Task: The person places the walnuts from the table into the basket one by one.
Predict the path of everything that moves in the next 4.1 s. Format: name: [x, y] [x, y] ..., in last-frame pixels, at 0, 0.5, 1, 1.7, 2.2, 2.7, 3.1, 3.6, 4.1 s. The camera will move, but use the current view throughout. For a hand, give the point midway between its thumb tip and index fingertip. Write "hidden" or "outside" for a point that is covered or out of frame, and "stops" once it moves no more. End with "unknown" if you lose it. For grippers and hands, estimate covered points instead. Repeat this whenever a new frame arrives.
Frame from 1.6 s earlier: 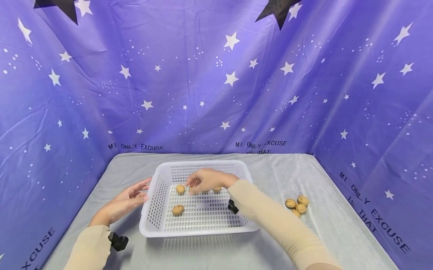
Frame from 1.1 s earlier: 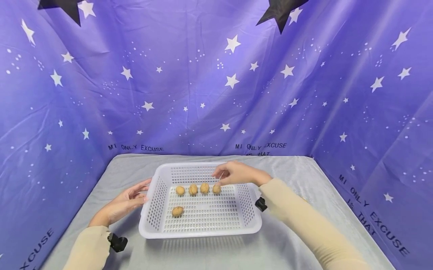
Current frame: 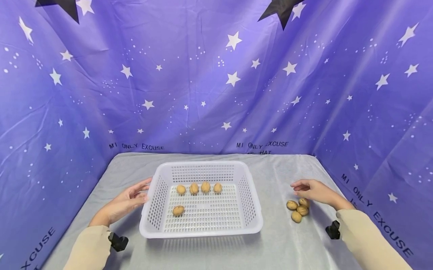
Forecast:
brown walnut: [304, 202] [305, 201] [305, 200] [282, 179] [256, 173] [220, 180] [201, 195] [192, 207] [191, 208]
right hand: [297, 191] [307, 199] [308, 198] [285, 178] [257, 173] [221, 181] [202, 197] [193, 209] [192, 211]

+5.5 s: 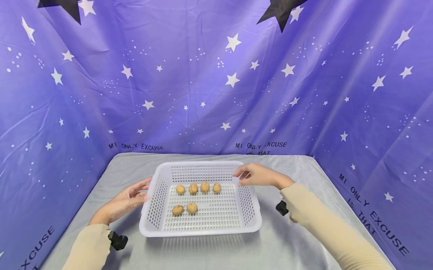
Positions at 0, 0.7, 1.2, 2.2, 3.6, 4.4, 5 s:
brown walnut: [290, 204] [290, 204] [290, 205] [283, 191] [218, 187] [206, 206] [207, 207]
right hand: [239, 182] [281, 188] [289, 202] [285, 192] [220, 190] [207, 209] [206, 207]

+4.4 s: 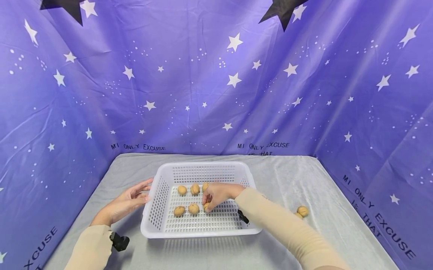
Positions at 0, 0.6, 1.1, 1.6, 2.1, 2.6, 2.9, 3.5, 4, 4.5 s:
brown walnut: [302, 211] [302, 211] [302, 211] [302, 211] [302, 211] [302, 211] [303, 211] [303, 206] [294, 191] [273, 180]
right hand: [208, 210] [208, 208] [218, 192] [249, 186] [281, 191] [300, 204] [305, 211] [306, 206] [297, 191] [275, 181]

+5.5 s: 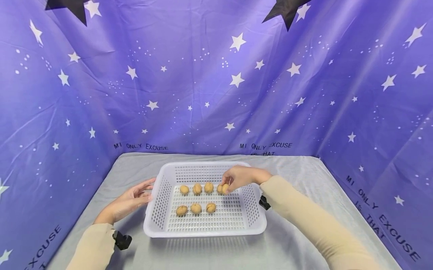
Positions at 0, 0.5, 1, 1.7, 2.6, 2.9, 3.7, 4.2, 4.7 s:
brown walnut: [225, 189] [221, 198] [222, 203] stops
brown walnut: [301, 219] [301, 219] [301, 219] [301, 219] [301, 219] [301, 219] [299, 217] [287, 194] [261, 179]
right hand: [227, 192] [222, 201] [224, 205] [226, 192] [272, 184] [286, 197] [302, 219] [290, 197] [262, 182]

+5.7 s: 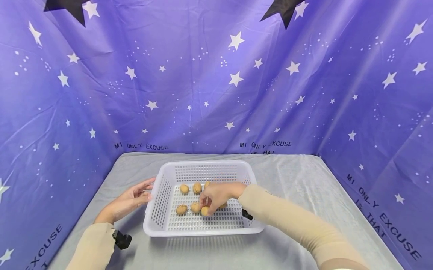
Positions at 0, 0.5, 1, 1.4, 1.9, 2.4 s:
brown walnut: [205, 211] [202, 222] stops
right hand: [207, 214] [204, 226] [206, 219] [217, 207] [242, 193] [270, 190]

